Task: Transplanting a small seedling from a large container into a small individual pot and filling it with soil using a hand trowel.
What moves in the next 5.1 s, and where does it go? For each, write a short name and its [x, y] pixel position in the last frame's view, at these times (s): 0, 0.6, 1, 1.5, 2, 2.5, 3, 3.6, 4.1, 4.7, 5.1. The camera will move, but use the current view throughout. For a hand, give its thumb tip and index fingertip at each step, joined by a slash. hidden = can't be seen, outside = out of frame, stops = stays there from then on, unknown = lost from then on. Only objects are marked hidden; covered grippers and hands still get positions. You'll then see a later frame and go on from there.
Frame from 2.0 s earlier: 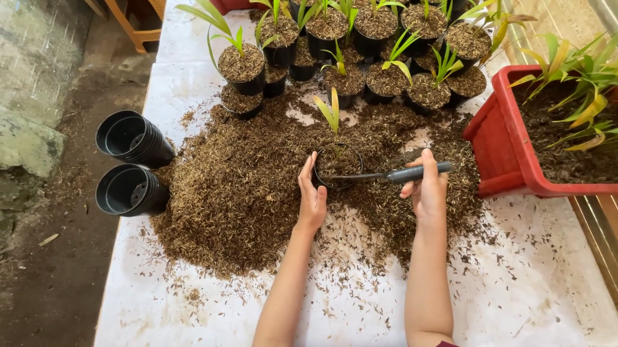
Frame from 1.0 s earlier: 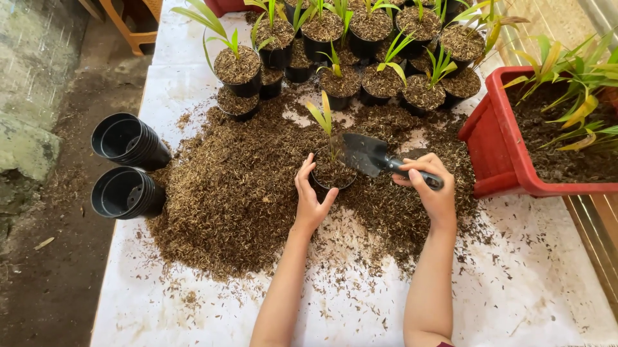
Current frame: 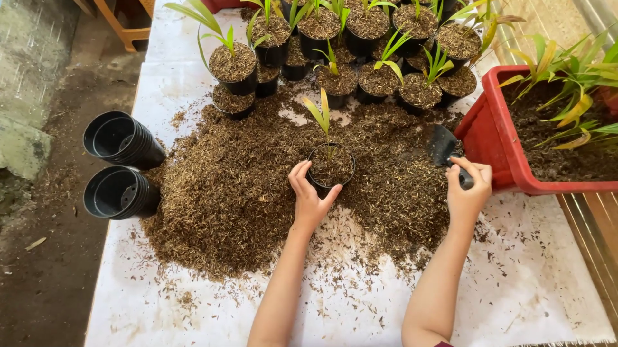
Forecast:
black hand trowel: [450, 155] [425, 167] [428, 166] [385, 158] [401, 151] [384, 167] [394, 141] [383, 160] [373, 160] [374, 159] [375, 166]
left hand: [341, 184]/[313, 162] [330, 185]/[313, 157] [328, 188]/[310, 155] [326, 187]/[308, 156] [327, 186]/[311, 156] [336, 187]/[314, 157] stops
right hand: [458, 166]/[455, 160] [447, 171]/[437, 169] [462, 169]/[448, 171] [409, 168]/[401, 168] [418, 167]/[413, 158] [386, 178]/[402, 154] [397, 161]/[407, 148] [360, 164]/[365, 146] [355, 163]/[358, 146] stops

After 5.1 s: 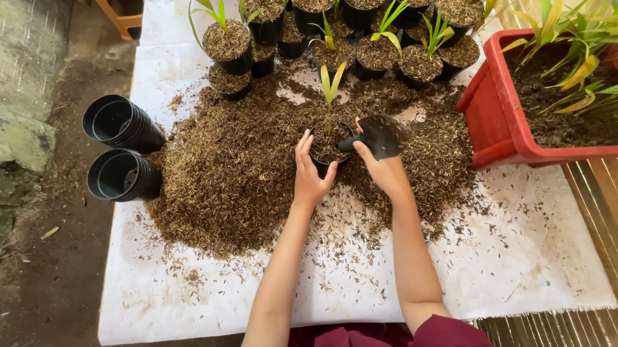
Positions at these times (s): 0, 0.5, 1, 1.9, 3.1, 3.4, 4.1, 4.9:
black hand trowel: [373, 139] [392, 134] [387, 136] [380, 140] [396, 136] [384, 138] stops
left hand: [335, 161]/[313, 136] [336, 161]/[312, 135] [336, 161]/[313, 135] [335, 162]/[313, 135] [337, 161]/[310, 137] [336, 160]/[312, 135] [324, 153]/[319, 132] [331, 135]/[332, 133]
right hand: [354, 140]/[358, 123] [371, 133]/[371, 117] [370, 136]/[368, 124] [361, 140]/[361, 128] [380, 131]/[379, 115] [372, 138]/[369, 125] [376, 133]/[374, 118] [373, 132]/[371, 117]

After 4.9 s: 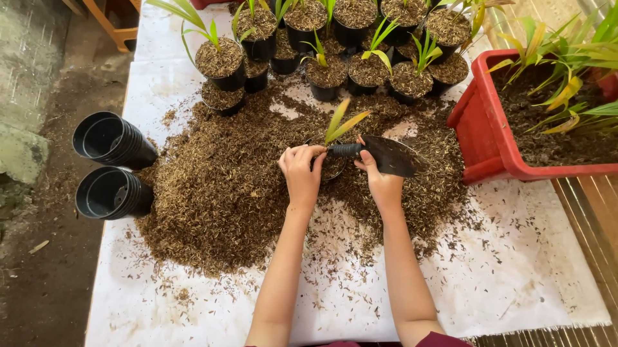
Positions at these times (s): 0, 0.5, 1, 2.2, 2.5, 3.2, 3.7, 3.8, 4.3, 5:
black hand trowel: [377, 153] [355, 158] [371, 155] [373, 153] [386, 153] [369, 157] [372, 156] [365, 158] [361, 163] [374, 154]
right hand: [364, 151]/[362, 136] [348, 164]/[345, 154] [360, 155]/[358, 144] [361, 155]/[361, 140] [373, 150]/[371, 135] [353, 156]/[349, 141] [358, 154]/[354, 139] [349, 156]/[344, 143] [347, 166]/[345, 153] [363, 153]/[359, 138]

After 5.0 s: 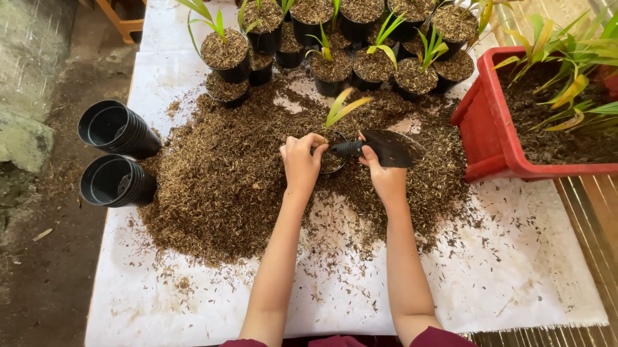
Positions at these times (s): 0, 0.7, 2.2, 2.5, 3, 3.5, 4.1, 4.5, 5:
black hand trowel: [377, 148] [384, 147] [379, 149] [380, 148] [386, 149] [375, 149] [388, 149] [377, 149] [391, 148]
left hand: [326, 145]/[323, 143] [343, 168]/[302, 138] [336, 171]/[299, 132] [335, 170]/[302, 138] [324, 173]/[308, 129] [323, 173]/[311, 134] [327, 176]/[311, 134] [329, 175]/[313, 139] [330, 175]/[314, 143]
right hand: [365, 146]/[362, 132] [371, 143]/[370, 129] [367, 148]/[366, 136] [365, 146]/[366, 134] [371, 145]/[368, 132] [359, 149]/[355, 136] [372, 146]/[369, 132] [366, 146]/[363, 132] [375, 145]/[374, 133]

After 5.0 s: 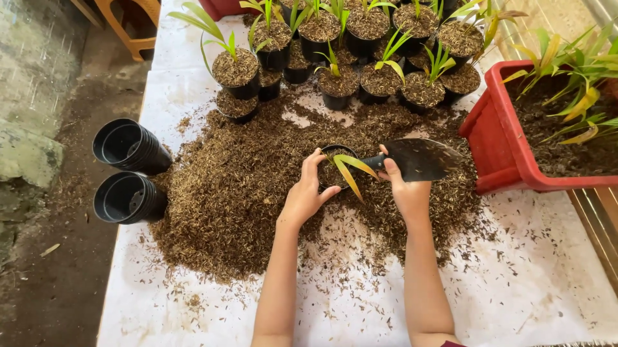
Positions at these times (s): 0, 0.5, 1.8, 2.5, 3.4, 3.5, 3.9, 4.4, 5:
left hand: [341, 188]/[325, 157] [341, 188]/[329, 167] [327, 184]/[321, 153] [340, 184]/[320, 148] [344, 185]/[314, 151] [344, 184]/[315, 149] [337, 191]/[329, 158] [338, 188]/[328, 160] [334, 189]/[328, 163]

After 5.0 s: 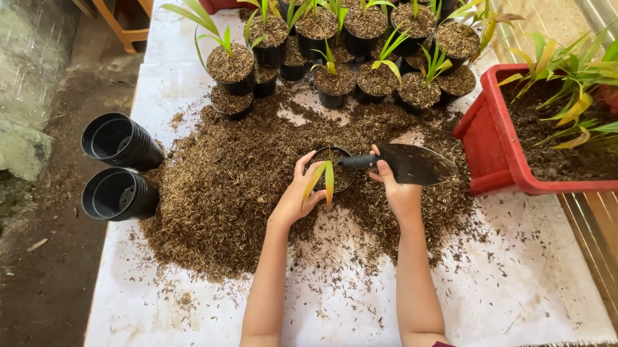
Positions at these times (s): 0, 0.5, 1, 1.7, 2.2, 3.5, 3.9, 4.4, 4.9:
black hand trowel: [396, 163] [390, 162] [394, 162] [437, 167] [436, 159] [423, 177] [436, 165] [443, 156] [443, 168]
right hand: [380, 160]/[375, 145] [379, 160]/[380, 143] [389, 171]/[409, 141] [446, 178]/[443, 166] [438, 164]/[440, 153] [452, 173]/[444, 177] [458, 169]/[449, 171] [455, 157]/[444, 159] [487, 161]/[458, 169]

